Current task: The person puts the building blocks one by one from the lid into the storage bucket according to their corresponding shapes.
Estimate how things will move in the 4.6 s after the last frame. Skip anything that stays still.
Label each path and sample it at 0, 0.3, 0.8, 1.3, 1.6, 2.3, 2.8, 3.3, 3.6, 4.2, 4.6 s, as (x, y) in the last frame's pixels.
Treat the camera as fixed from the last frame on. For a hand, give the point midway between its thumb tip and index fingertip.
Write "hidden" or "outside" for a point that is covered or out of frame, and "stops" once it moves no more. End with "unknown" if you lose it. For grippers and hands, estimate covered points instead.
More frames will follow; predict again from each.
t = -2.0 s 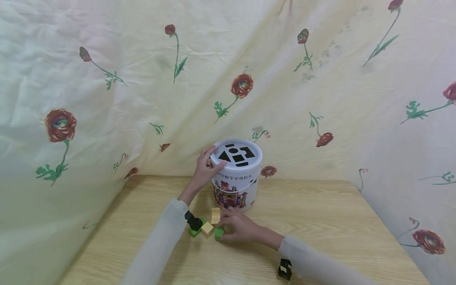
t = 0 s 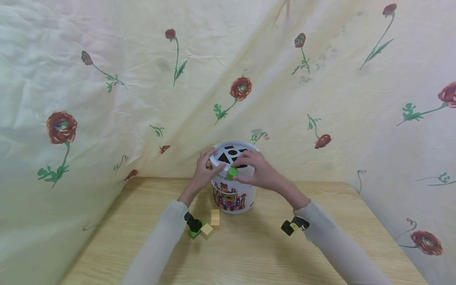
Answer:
green cylinder block: (232, 173) (233, 160) (235, 148) (234, 147) (235, 147) (234, 149) hidden hidden hidden hidden hidden
right hand: (240, 174) (242, 160) (243, 148) (243, 146) (243, 147) (241, 148) (241, 148) (243, 149) (245, 153) (246, 178) (239, 197)

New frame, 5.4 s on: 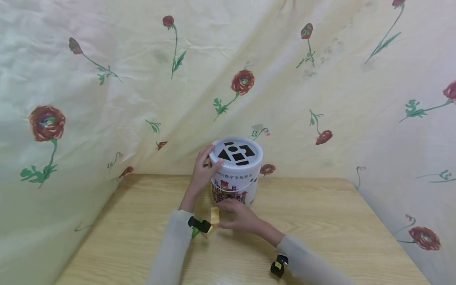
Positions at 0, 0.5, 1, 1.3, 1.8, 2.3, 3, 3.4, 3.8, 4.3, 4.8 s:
yellow arch block: (214, 215) (214, 215) (214, 215) (214, 214) (216, 215) (223, 210) (252, 158) (255, 143) (253, 143) (248, 146) (247, 147)
right hand: (224, 215) (223, 216) (222, 216) (222, 216) (222, 216) (231, 211) (261, 160) (262, 143) (259, 143) (253, 148) (252, 149)

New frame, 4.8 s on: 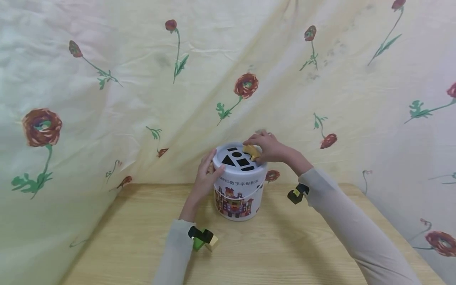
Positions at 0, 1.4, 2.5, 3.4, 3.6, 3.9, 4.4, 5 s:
right hand: (257, 153) (259, 152) (247, 193) (222, 235) (221, 238) stops

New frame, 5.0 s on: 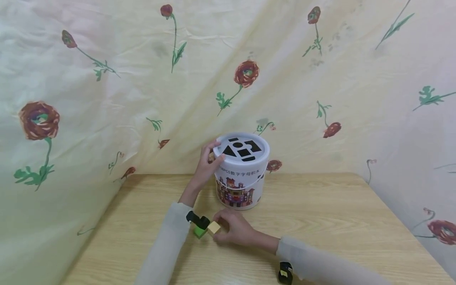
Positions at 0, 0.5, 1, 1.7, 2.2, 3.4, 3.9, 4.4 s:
yellow cube block: (214, 229) (218, 224) (225, 208) (238, 170) (243, 142) (243, 146) stops
right hand: (221, 230) (226, 226) (232, 209) (246, 171) (251, 142) (251, 146) stops

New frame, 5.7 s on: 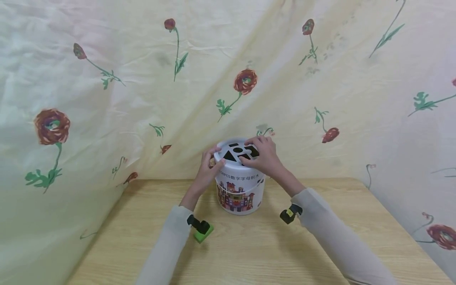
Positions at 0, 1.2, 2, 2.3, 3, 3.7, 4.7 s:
flat green rectangular block: (204, 233) (204, 233) (204, 233) (204, 233) (204, 233) (205, 234) (220, 233)
right hand: (250, 152) (254, 177) (235, 216) (228, 224) (216, 228) (218, 230) (234, 231)

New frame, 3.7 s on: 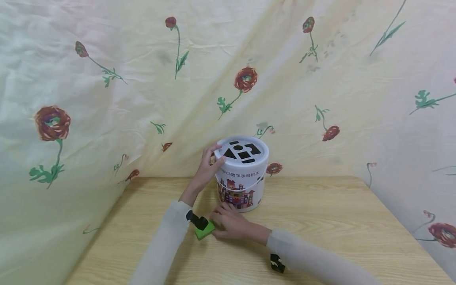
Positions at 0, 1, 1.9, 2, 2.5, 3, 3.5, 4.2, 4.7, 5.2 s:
flat green rectangular block: (205, 230) (220, 230) (233, 214) (233, 212) (239, 186) (243, 141) (239, 130) (237, 133) (235, 137) hidden
right hand: (219, 227) (235, 228) (243, 212) (243, 210) (252, 184) (256, 140) (248, 130) (246, 130) stops

